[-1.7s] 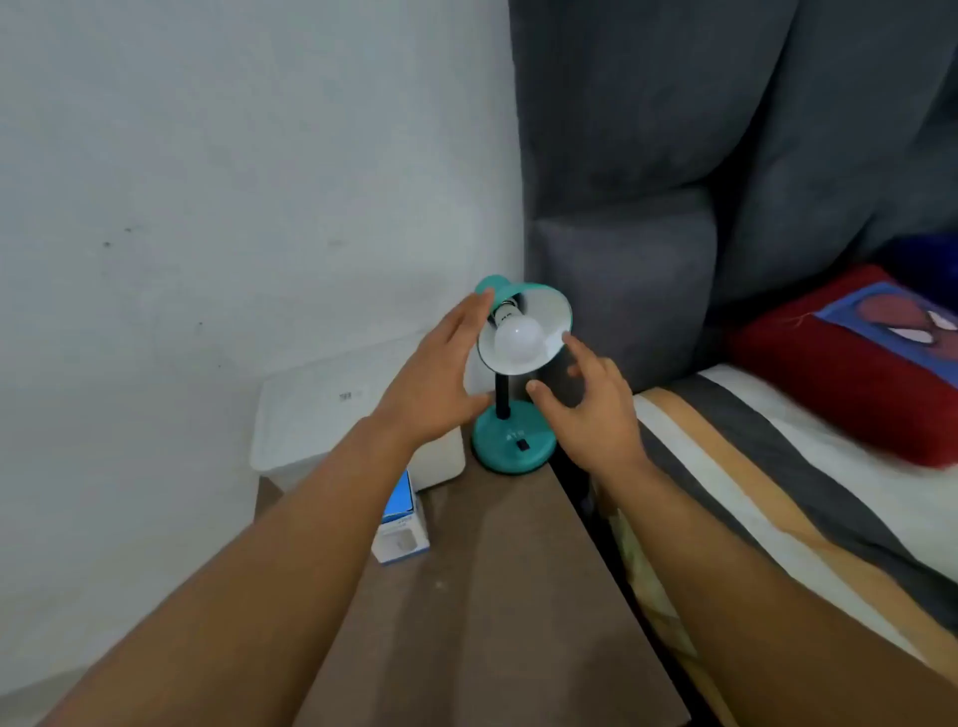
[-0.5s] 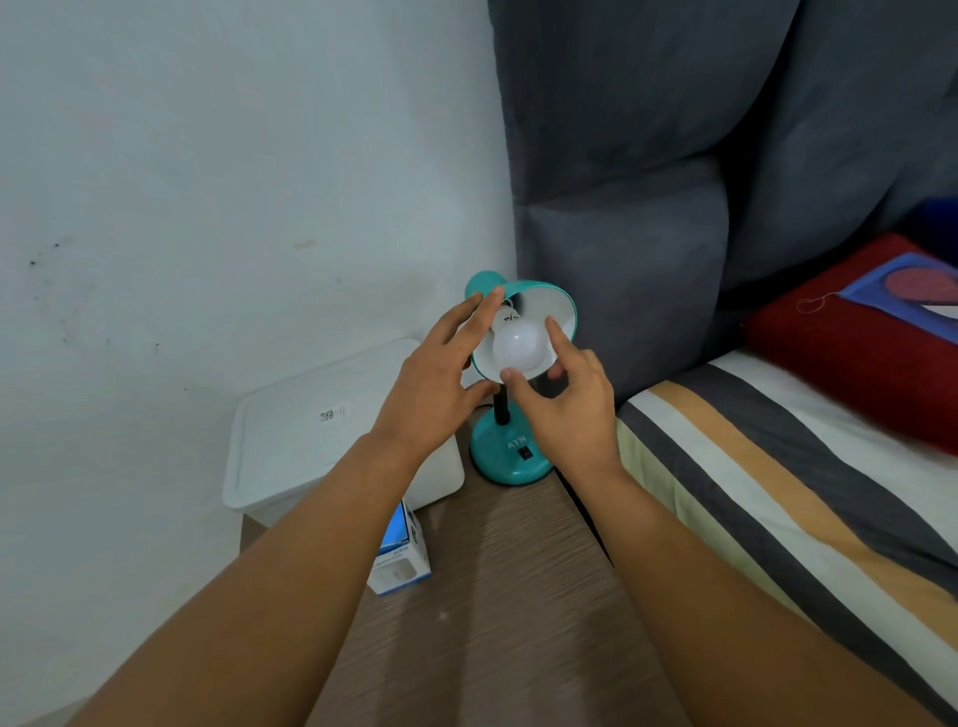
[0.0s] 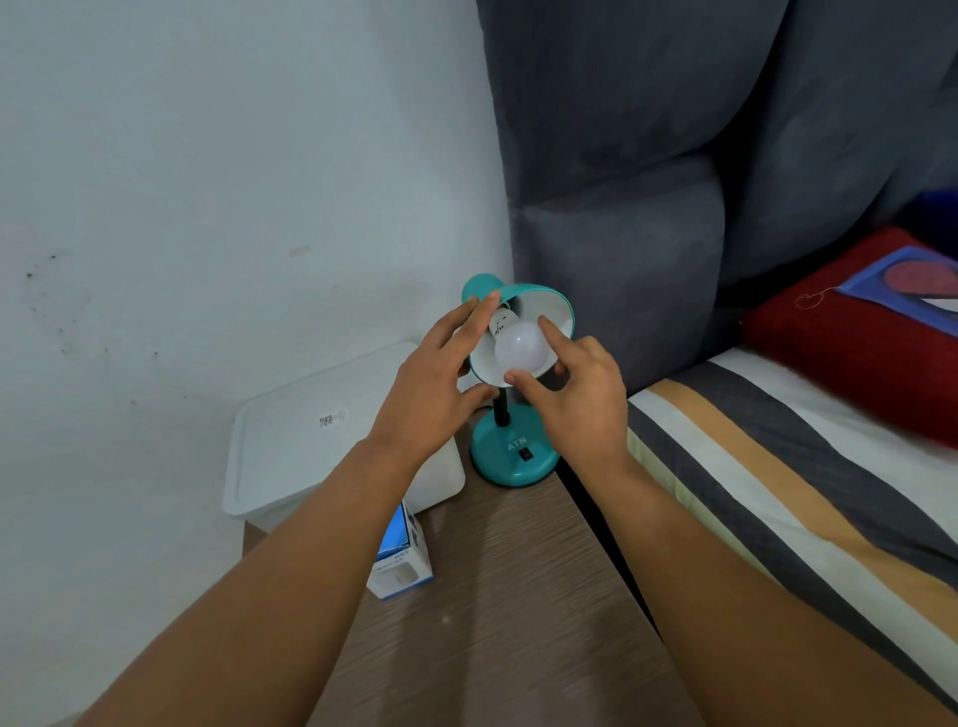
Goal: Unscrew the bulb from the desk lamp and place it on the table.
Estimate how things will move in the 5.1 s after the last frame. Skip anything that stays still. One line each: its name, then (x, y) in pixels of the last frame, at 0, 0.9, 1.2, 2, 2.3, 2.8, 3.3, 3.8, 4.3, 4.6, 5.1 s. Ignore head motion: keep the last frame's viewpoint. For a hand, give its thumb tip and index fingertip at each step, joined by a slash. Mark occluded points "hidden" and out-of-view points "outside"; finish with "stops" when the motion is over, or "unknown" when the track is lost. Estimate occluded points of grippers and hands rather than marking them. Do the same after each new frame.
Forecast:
white light bulb: (518, 342) (518, 340) (515, 338) (514, 343) (515, 340) (516, 344) (516, 341) (517, 344) (529, 349) (552, 375) (550, 468)
left hand: (497, 387)/(492, 290) (500, 382)/(491, 289) (497, 383)/(490, 287) (500, 383)/(489, 289) (500, 382)/(489, 288) (501, 382)/(490, 290) (499, 383)/(491, 286) (504, 381)/(491, 289) (501, 386)/(487, 285) (505, 406)/(466, 293) (506, 527)/(446, 453)
right hand: (509, 369)/(546, 314) (503, 371)/(561, 322) (509, 368)/(546, 313) (505, 376)/(551, 315) (501, 352)/(533, 336) (500, 357)/(536, 343) (528, 377)/(535, 312) (501, 341)/(520, 367) (510, 366)/(552, 332) (535, 394)/(574, 358) (537, 493)/(574, 446)

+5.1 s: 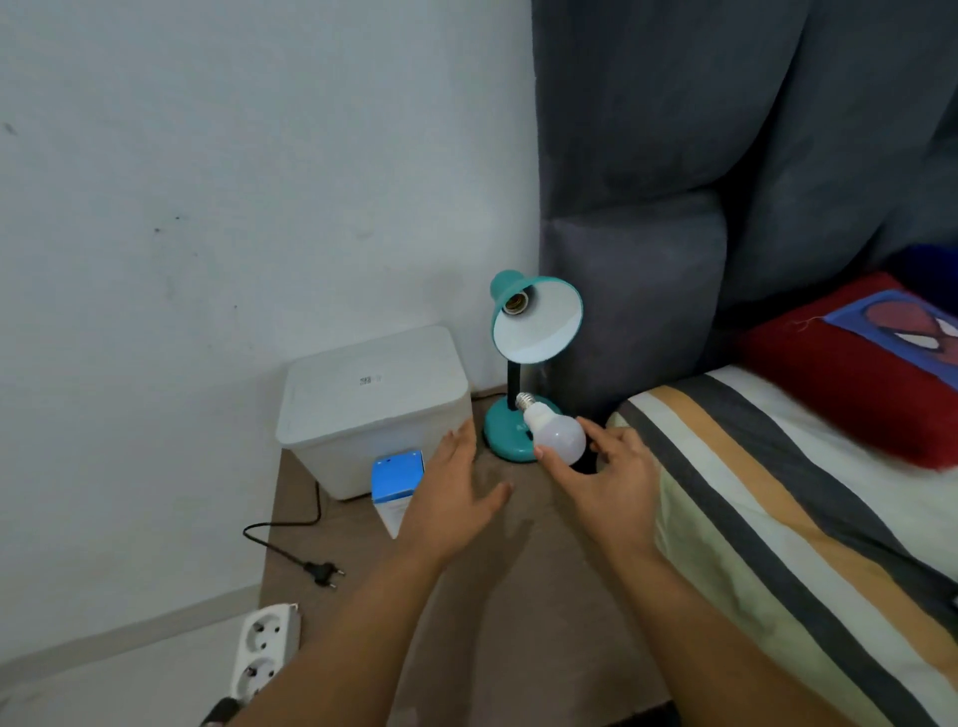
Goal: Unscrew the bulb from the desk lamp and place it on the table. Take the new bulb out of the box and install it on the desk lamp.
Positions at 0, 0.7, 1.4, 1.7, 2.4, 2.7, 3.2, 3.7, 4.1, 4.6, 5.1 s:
white light bulb: (552, 430) (525, 479) (512, 474) stops
left hand: (510, 476)/(467, 413) (513, 509)/(481, 471) (515, 516)/(480, 476) (513, 518)/(481, 478) (415, 569)/(386, 518) (400, 554)/(377, 497) (395, 537)/(372, 479) (403, 504)/(352, 428) (401, 506)/(352, 428) stops
right hand: (540, 447)/(575, 416) (517, 487)/(541, 469) (501, 480)/(529, 460) (499, 476)/(537, 447) (423, 532)/(458, 485) (400, 504)/(423, 477) (410, 498)/(423, 475) (415, 500)/(425, 475) (417, 494)/(436, 458) (380, 486)/(403, 456) (370, 489)/(411, 481)

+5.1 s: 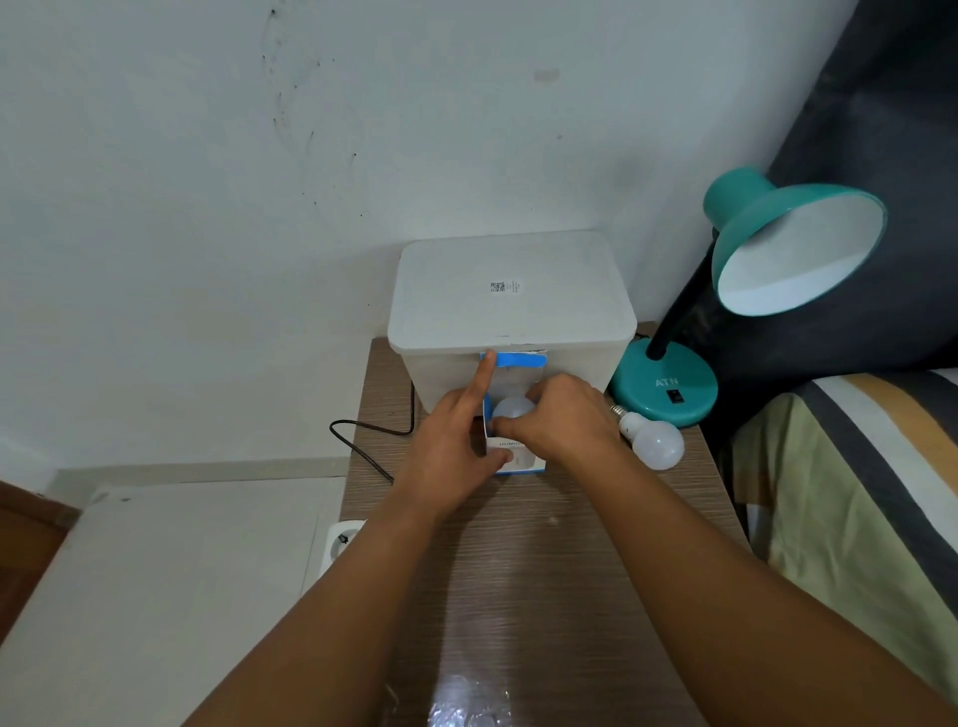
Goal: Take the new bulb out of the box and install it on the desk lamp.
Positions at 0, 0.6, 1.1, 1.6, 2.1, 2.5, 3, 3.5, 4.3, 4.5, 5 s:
white light bulb: (512, 409) (532, 402) (626, 437) (736, 468) (830, 350) (812, 284) (806, 275) (799, 263) (796, 259) stops
blue and white bulb carton: (512, 432) (517, 429) (521, 438) (548, 447) stops
left hand: (507, 452)/(481, 349) (511, 454)/(482, 349) (514, 471)/(483, 359) (595, 480)/(566, 363) (711, 365)/(755, 214) (715, 325)/(780, 192) (738, 302)/(801, 173) (737, 302)/(800, 176) (734, 297)/(790, 177) stops
right hand: (485, 423)/(531, 423) (512, 399)/(539, 376) (612, 443)/(652, 399) (721, 483)/(763, 435) (807, 375)/(865, 338) (784, 303)/(841, 269) (783, 285)/(833, 258) (757, 275)/(833, 244) (756, 275)/(818, 235) (759, 275)/(834, 236) (771, 266)/(817, 263)

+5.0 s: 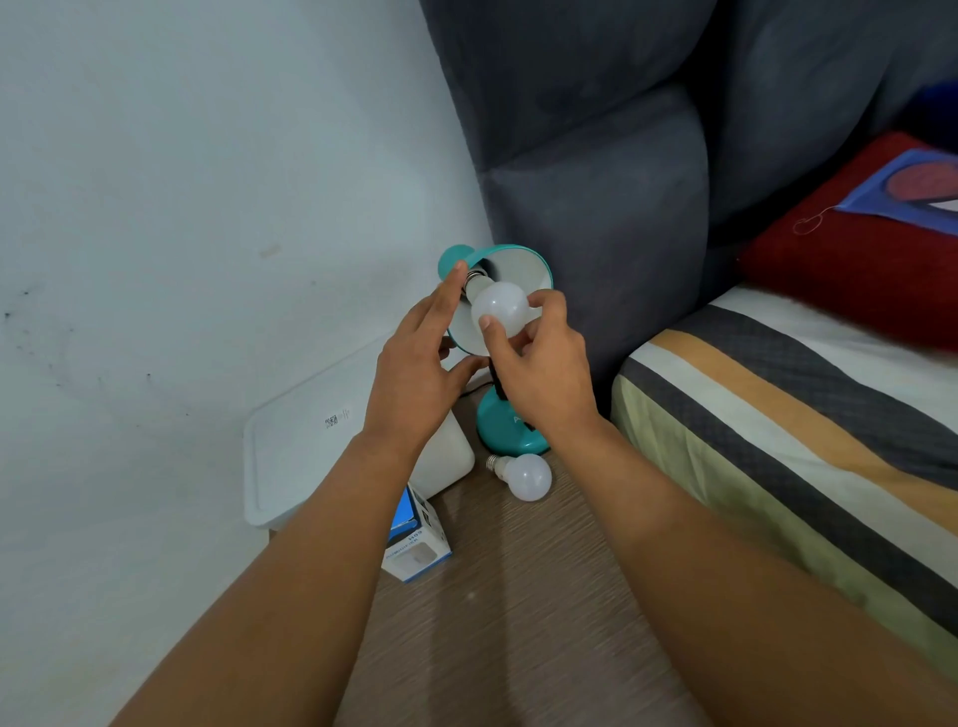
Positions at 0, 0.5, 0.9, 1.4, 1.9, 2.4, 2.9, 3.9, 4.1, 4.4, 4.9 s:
left hand: (485, 352)/(450, 262) (486, 352)/(449, 261) (486, 351)/(449, 263) (488, 352)/(451, 263) (487, 353)/(450, 263) (486, 358)/(451, 266) (488, 356)/(452, 265) (489, 360)/(455, 267) (489, 357)/(453, 266) (485, 370)/(452, 263) (361, 459)/(331, 407)
right hand: (485, 319)/(527, 295) (485, 327)/(530, 293) (485, 313)/(530, 301) (476, 333)/(533, 290) (478, 328)/(523, 296) (489, 307)/(517, 314) (470, 318)/(528, 294) (483, 302)/(516, 309) (483, 304)/(514, 312) (490, 313)/(534, 290) (440, 423)/(448, 403)

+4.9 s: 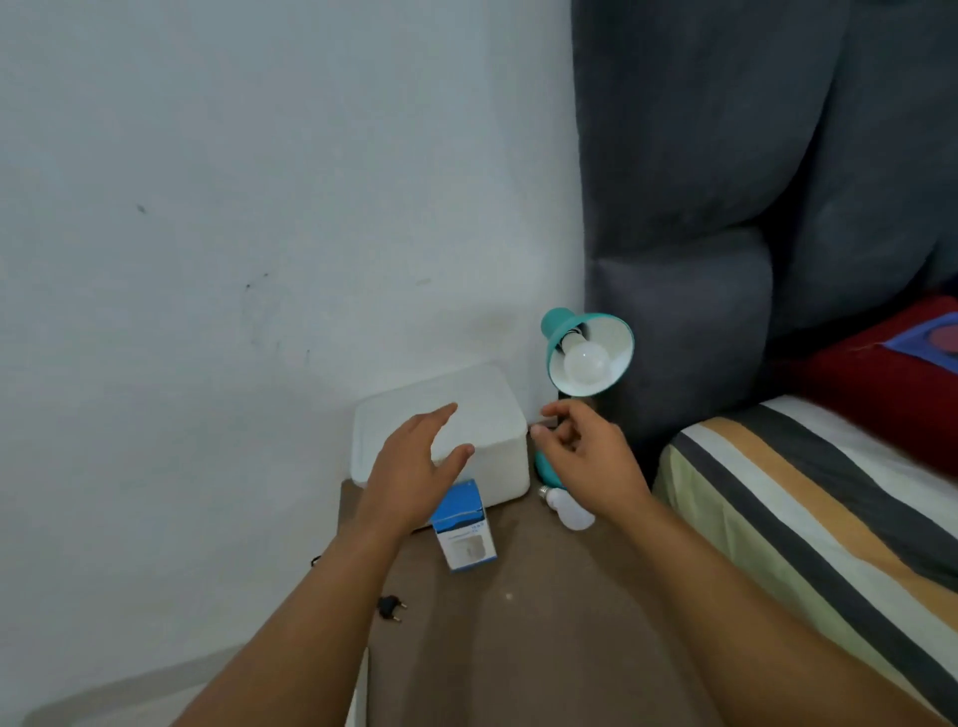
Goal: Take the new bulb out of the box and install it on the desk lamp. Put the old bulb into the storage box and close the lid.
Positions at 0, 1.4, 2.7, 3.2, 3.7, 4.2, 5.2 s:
white storage box lid: (439, 418) (428, 401) (522, 648) (526, 666) stops
left hand: (468, 441)/(452, 399) (396, 468)/(360, 419) outside/(442, 700) outside/(419, 693) outside/(413, 688) (416, 577)/(377, 549) (397, 471)/(348, 448)
right hand: (535, 427)/(542, 415) (490, 441)/(492, 386) (612, 719)/(615, 598) outside/(623, 612) (604, 725)/(631, 614) (593, 590)/(601, 552) (556, 514)/(577, 480)

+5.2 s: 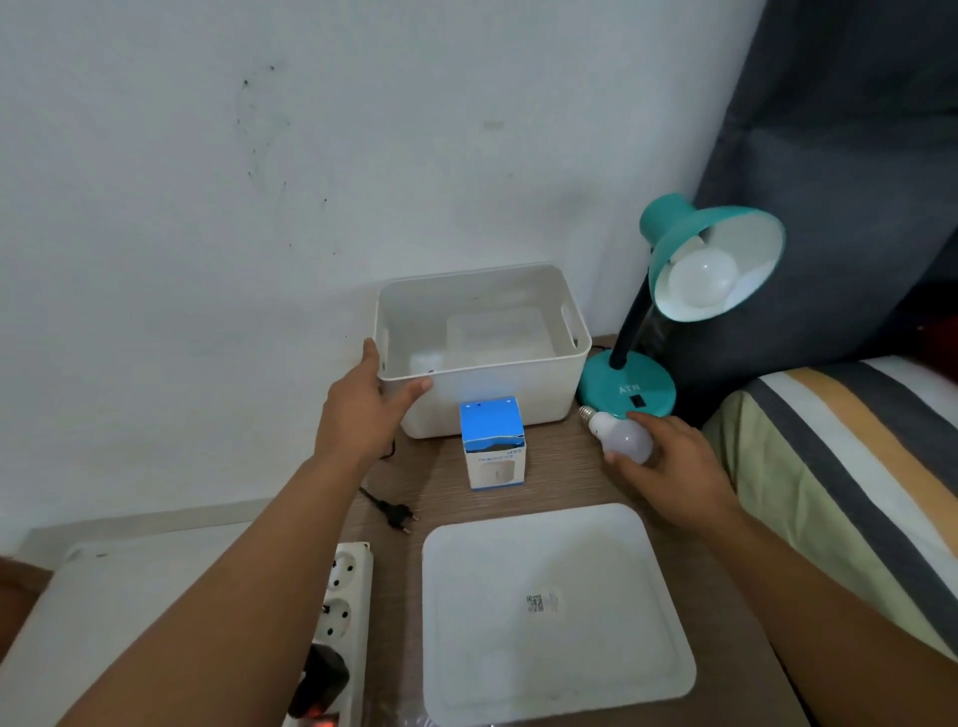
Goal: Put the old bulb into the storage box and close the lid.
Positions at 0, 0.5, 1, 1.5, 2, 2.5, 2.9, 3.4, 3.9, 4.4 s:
white light bulb: (621, 436) (581, 349) (530, 314) (534, 322) (540, 328) stops
white storage box lid: (551, 609) (551, 609) (551, 609) (551, 609) (551, 609) (551, 609) (548, 605) (550, 603) (557, 585) (522, 453)
left hand: (425, 375)/(366, 336) (424, 372)/(370, 338) (422, 372)/(364, 337) (421, 375)/(362, 338) (414, 385)/(355, 336) (474, 607)/(432, 535) (491, 713)/(400, 604) (493, 714)/(413, 599) (496, 716)/(438, 596) (463, 572)/(403, 461)
right hand: (607, 453)/(633, 417) (570, 372)/(594, 325) (518, 327)/(538, 296) (520, 335)/(548, 304) (547, 338)/(562, 298) (605, 599)/(628, 508) (623, 716)/(670, 551) (625, 707)/(663, 550) (648, 701)/(663, 543) (614, 554)/(637, 418)

